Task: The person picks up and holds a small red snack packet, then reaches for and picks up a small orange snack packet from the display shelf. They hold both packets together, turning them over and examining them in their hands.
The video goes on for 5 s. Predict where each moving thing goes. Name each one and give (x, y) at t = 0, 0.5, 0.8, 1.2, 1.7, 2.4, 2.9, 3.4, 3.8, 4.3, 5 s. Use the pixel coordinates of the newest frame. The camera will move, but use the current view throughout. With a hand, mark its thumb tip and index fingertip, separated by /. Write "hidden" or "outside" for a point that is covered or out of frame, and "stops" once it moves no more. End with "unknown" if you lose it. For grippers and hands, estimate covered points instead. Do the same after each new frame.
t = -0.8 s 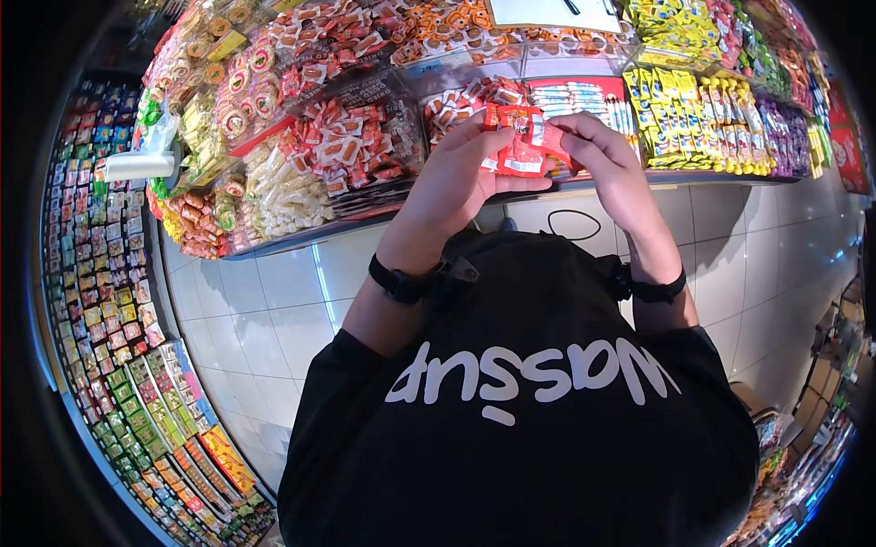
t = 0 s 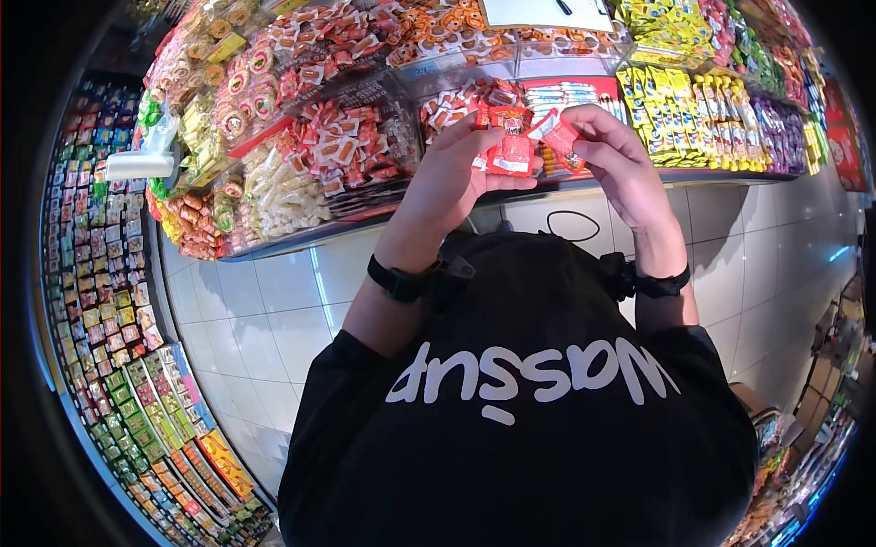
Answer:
bunch of red snack packets: (512, 142) (530, 170) (524, 167) (500, 175) (422, 222) (341, 340) (369, 265) (417, 163) (412, 73) hidden hidden
left hand: (500, 129)/(517, 122) (518, 149)/(540, 153) (515, 149)/(538, 150) (487, 159)/(511, 152) (430, 230)/(440, 201) (352, 360)/(319, 304) (374, 295)/(350, 219) (413, 181)/(397, 127) (331, 170)/(327, 145) (286, 182)/(292, 167) (292, 184)/(302, 173)
right hand: (575, 143)/(560, 120) (572, 155)/(560, 114) (553, 159)/(538, 112) (530, 165)/(514, 125) (449, 216)/(434, 179) (351, 361)/(333, 314) (378, 282)/(367, 253) (427, 166)/(427, 155) (411, 68)/(415, 61) (440, 51)/(455, 50) (429, 181)/(434, 137)

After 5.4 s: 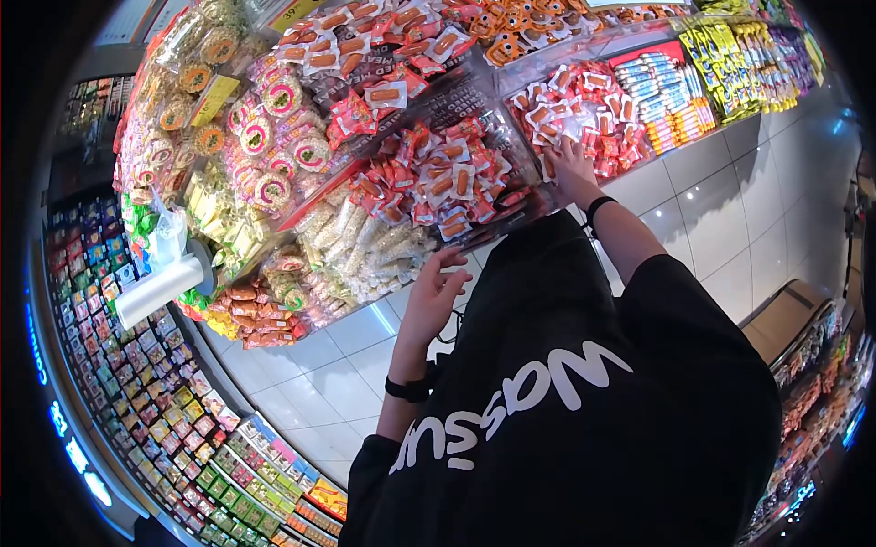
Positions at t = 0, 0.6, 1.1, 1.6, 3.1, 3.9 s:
small red snack packet: hidden hidden hidden (593, 174) (738, 141) (728, 175)
red and white packet with orange snack: hidden hidden (600, 149) (618, 190) (774, 176) (762, 183)
left hand: (463, 272)/(458, 250) (469, 270)/(468, 248) (494, 242)/(496, 221) (612, 197)/(615, 169) (736, 148)/(728, 136) (735, 182)/(724, 175)
right hand: (561, 187)/(549, 148) (585, 141)/(581, 135) (594, 132)/(590, 120) (599, 192)/(589, 160) (771, 173)/(759, 123) (754, 168)/(738, 163)

